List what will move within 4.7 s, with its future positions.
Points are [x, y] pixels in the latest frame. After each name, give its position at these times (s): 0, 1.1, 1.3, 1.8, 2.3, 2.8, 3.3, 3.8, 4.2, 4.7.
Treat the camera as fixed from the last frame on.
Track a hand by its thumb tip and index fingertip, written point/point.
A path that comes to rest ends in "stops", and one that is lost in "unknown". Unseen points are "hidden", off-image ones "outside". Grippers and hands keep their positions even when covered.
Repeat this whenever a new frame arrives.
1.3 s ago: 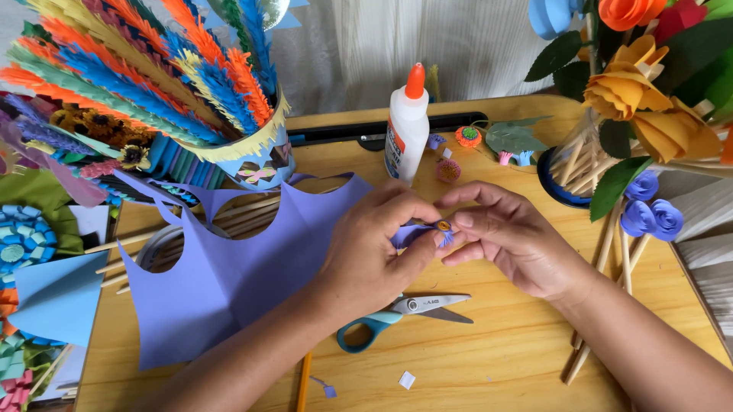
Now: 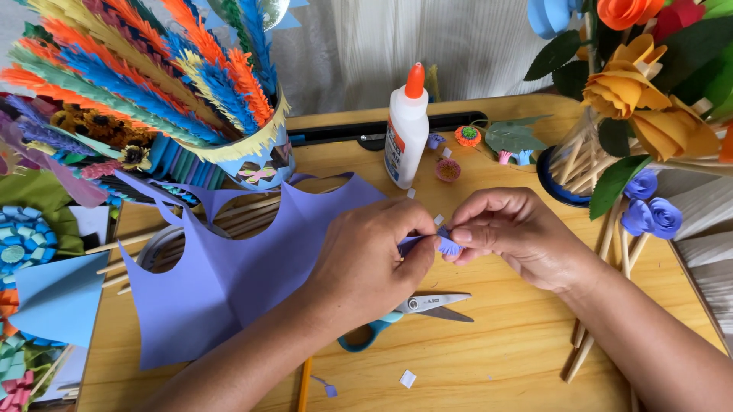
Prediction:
purple fringed paper strip coil with orange center: [446, 241] [459, 268] [456, 248] [444, 231] [444, 229] [447, 229] [443, 230] [444, 224] [446, 233] [451, 250]
left hand: [431, 242]/[426, 243] [451, 263]/[461, 255] [445, 246]/[444, 240] [433, 233]/[423, 229] [440, 232]/[428, 226] [442, 233]/[431, 227] [442, 232]/[419, 239] [439, 248]/[432, 250] [434, 241]/[429, 243] [435, 240]/[418, 250]
right hand: [462, 238]/[454, 229] [469, 257]/[427, 209] [463, 234]/[438, 205] [456, 224]/[447, 219] [455, 243]/[446, 219] [452, 248]/[447, 222] [456, 233]/[449, 216] [465, 224]/[458, 206] [466, 233]/[456, 219] [463, 247]/[452, 240]

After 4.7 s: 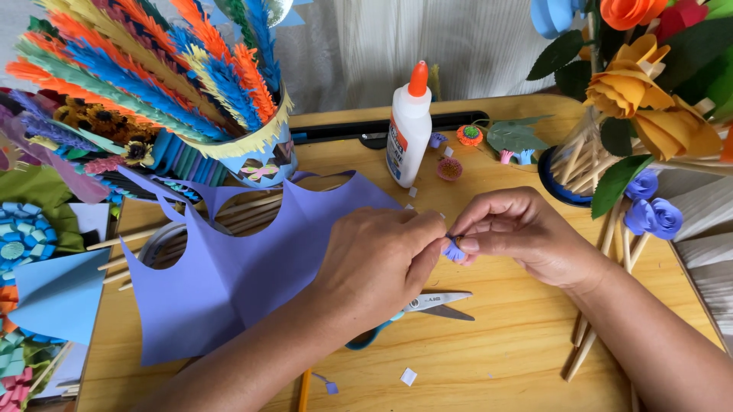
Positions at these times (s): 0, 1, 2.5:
purple fringed paper strip coil with orange center: [454, 248] [450, 238] [442, 223]
left hand: [438, 238]/[421, 249] [443, 234]/[445, 225] [437, 236]/[425, 235]
right hand: [465, 245]/[454, 239] [463, 228]/[447, 197] [464, 218]/[462, 203]

